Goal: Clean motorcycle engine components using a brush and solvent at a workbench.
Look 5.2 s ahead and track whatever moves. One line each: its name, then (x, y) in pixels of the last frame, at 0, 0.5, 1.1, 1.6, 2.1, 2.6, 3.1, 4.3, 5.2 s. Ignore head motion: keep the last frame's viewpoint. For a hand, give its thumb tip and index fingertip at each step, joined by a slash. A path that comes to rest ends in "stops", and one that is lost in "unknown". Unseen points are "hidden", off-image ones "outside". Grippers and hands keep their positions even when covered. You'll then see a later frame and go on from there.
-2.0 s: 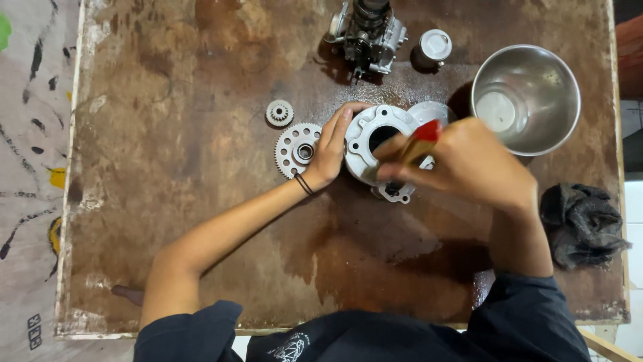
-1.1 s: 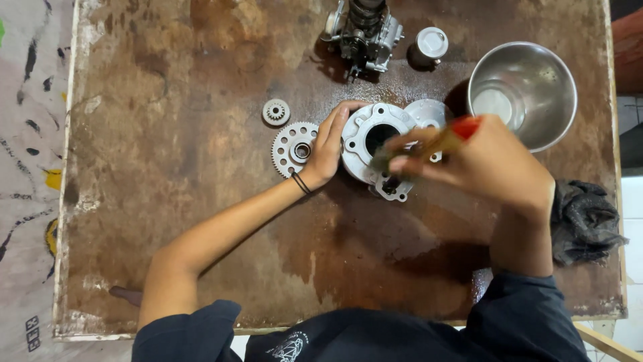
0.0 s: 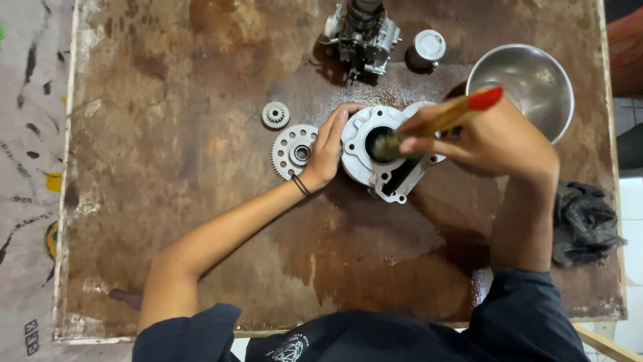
paintbrush with red-tipped yellow wooden handle: (437, 123) (423, 141) (428, 140) (438, 129) (435, 112) (441, 112) (450, 106) (442, 118) (414, 126)
left hand: (343, 112)/(366, 113) (343, 112)/(366, 113) (343, 113)/(367, 114) (342, 112)/(367, 113) (338, 113)/(375, 103) (336, 111)/(374, 107) (335, 109)/(375, 105) (336, 109)/(374, 107) (335, 114)/(356, 108)
right hand: (408, 142)/(407, 121) (392, 149)/(380, 125) (388, 153)/(381, 138) (394, 129)/(395, 136) (391, 104)/(384, 117) (395, 102)/(389, 116) (403, 103)/(402, 113) (391, 123)/(402, 132) (374, 119)/(376, 113)

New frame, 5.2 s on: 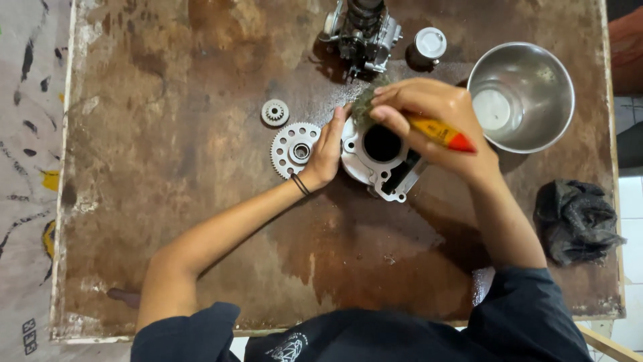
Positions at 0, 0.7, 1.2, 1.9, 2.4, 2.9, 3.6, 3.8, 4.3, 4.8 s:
paintbrush with red-tipped yellow wooden handle: (415, 123) (392, 160) (403, 152) (429, 163) (425, 151) (448, 129) (445, 149) (443, 133) (444, 148) (440, 143)
left hand: (335, 112)/(355, 105) (334, 110)/(370, 104) stops
right hand: (374, 116)/(376, 109) (351, 156)/(352, 149) (359, 160)/(362, 157) (382, 161)/(386, 162) (387, 144)/(393, 148) (403, 126)/(413, 136) (398, 151)/(404, 157) (393, 147)/(399, 154) (395, 152)/(407, 157) (392, 143)/(405, 152)

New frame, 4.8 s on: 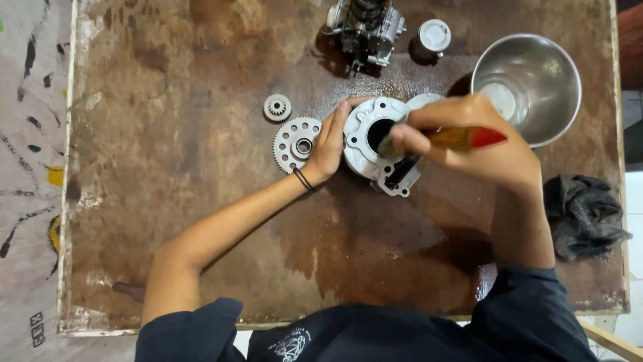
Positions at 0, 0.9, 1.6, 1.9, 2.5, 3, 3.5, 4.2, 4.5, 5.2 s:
paintbrush with red-tipped yellow wooden handle: (442, 139) (437, 115) (451, 113) (442, 115) (468, 96) (473, 83) (464, 80) (467, 94) (444, 96) (453, 94)
right hand: (394, 139)/(407, 148) (391, 108)/(393, 123) (402, 107)/(401, 120) (394, 109)/(399, 119) (413, 96)/(416, 115) (423, 82)/(424, 102) (421, 67)/(427, 87) (419, 85)/(430, 100) (398, 82)/(410, 96) (404, 79)/(411, 96)

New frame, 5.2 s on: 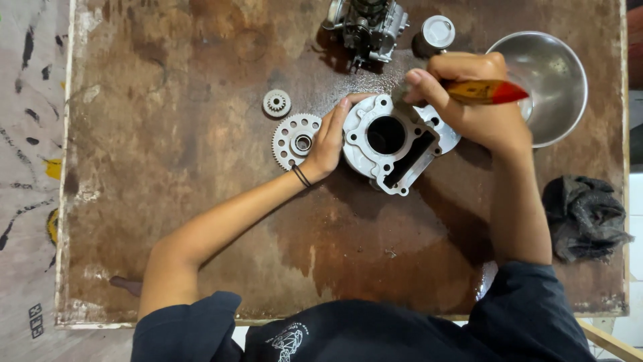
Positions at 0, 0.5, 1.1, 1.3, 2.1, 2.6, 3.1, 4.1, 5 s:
paintbrush with red-tipped yellow wooden handle: (458, 92) (416, 117) (401, 133) (406, 127) (414, 150) (420, 135) (416, 146) (417, 160) (418, 155)
right hand: (408, 75)/(415, 92) (371, 108)/(383, 106) (357, 125)/(368, 123) (359, 127)/(365, 130) (362, 151)/(372, 159) (366, 135)/(376, 149) (361, 154)/(374, 164) (364, 168)/(380, 181) (370, 156)/(394, 170)

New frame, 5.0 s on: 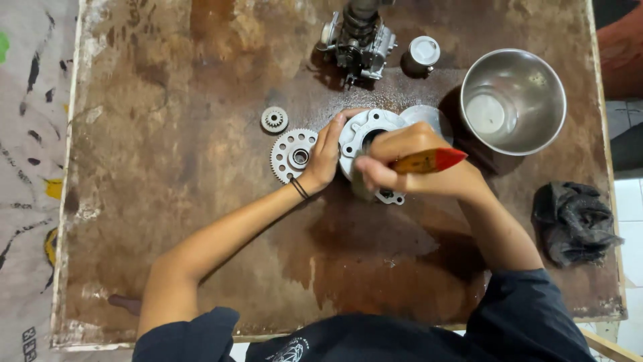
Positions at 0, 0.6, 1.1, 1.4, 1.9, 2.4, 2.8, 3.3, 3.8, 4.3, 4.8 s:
paintbrush with red-tipped yellow wooden handle: (407, 166) (425, 138) (433, 160) (424, 164) (410, 170) (412, 150) (435, 124) (414, 131) (402, 153) (405, 153) (408, 158)
right hand: (362, 168)/(385, 180) (377, 136)/(386, 155) (376, 161)/(390, 178) (370, 167)/(387, 178) (362, 172)/(383, 169) (364, 151)/(390, 150) (387, 119)/(391, 137) (370, 128)/(371, 142) (354, 160)/(364, 164) (358, 163)/(363, 165) (363, 160)/(370, 162)

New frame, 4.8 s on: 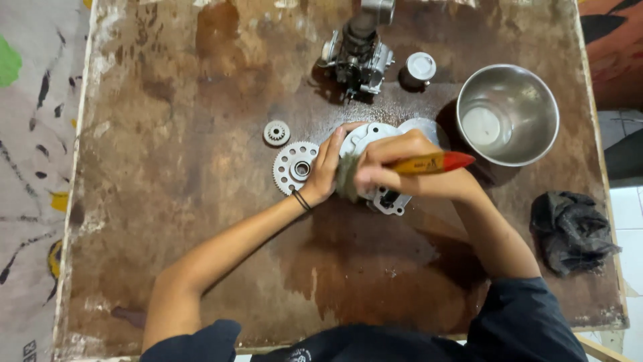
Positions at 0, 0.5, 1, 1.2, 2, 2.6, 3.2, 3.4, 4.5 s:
paintbrush with red-tipped yellow wooden handle: (404, 168) (397, 184) (397, 175) (395, 174) (407, 165) (403, 146) (402, 165) (399, 160) (401, 157)
right hand: (361, 170)/(367, 172) (351, 200)/(358, 201) (353, 189)/(362, 195) (356, 185)/(368, 184) (361, 174)/(370, 179) (358, 153)/(366, 158) (358, 174)/(367, 176) (357, 173)/(369, 178) (360, 160)/(367, 169)

